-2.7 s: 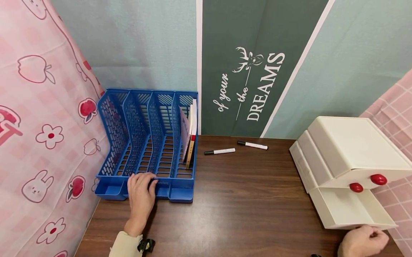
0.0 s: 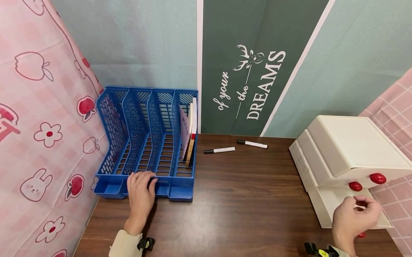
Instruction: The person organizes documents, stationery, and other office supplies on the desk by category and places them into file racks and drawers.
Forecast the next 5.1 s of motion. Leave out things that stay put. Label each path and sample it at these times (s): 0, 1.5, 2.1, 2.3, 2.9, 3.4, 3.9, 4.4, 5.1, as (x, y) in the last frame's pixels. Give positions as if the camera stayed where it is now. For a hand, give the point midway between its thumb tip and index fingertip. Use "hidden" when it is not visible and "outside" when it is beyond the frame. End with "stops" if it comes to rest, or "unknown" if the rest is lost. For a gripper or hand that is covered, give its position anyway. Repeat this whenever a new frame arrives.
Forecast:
white marker with black cap: (220, 150) (220, 150) (220, 150) (220, 150) (219, 151) (220, 154) (225, 152) (233, 156) (264, 163)
right hand: (364, 203) (263, 152) (233, 146) (227, 147) (224, 152) (226, 155) (231, 155) (241, 160) (275, 169)

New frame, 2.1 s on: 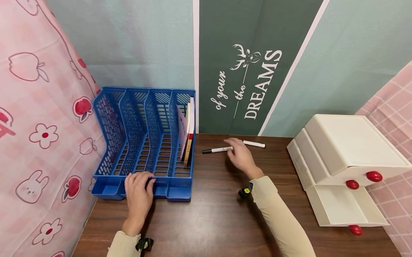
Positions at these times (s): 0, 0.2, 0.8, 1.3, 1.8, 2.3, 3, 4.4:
white marker with black cap: (218, 150) (218, 150) (217, 150) (218, 153) (222, 152) (231, 156) (261, 163) hidden
right hand: (231, 145) (225, 147) (222, 152) (224, 155) (229, 155) (239, 159) (272, 168) unknown

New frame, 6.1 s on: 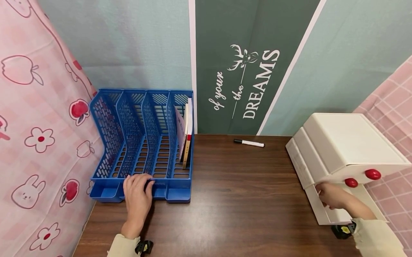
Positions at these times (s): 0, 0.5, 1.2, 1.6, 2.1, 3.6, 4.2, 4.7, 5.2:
white marker with black cap: (248, 143) (248, 143) (248, 143) (248, 143) (248, 143) (249, 148) (258, 147) (268, 153) (289, 168)

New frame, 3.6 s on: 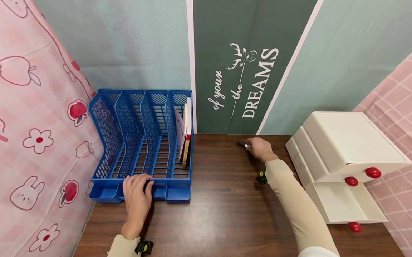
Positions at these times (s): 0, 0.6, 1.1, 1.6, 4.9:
white marker with black cap: (249, 147) (257, 146) (268, 152) (289, 167) hidden
right hand: (252, 148) (262, 148) (272, 155) (294, 171) unknown

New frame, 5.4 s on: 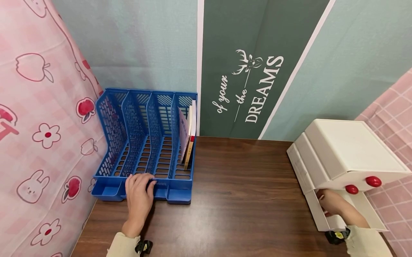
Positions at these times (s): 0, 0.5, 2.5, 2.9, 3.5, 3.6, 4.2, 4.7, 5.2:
cream drawer with red knob: (357, 206) (357, 206) hidden (348, 211) (348, 210) (348, 209) (343, 202) (339, 197) (335, 193)

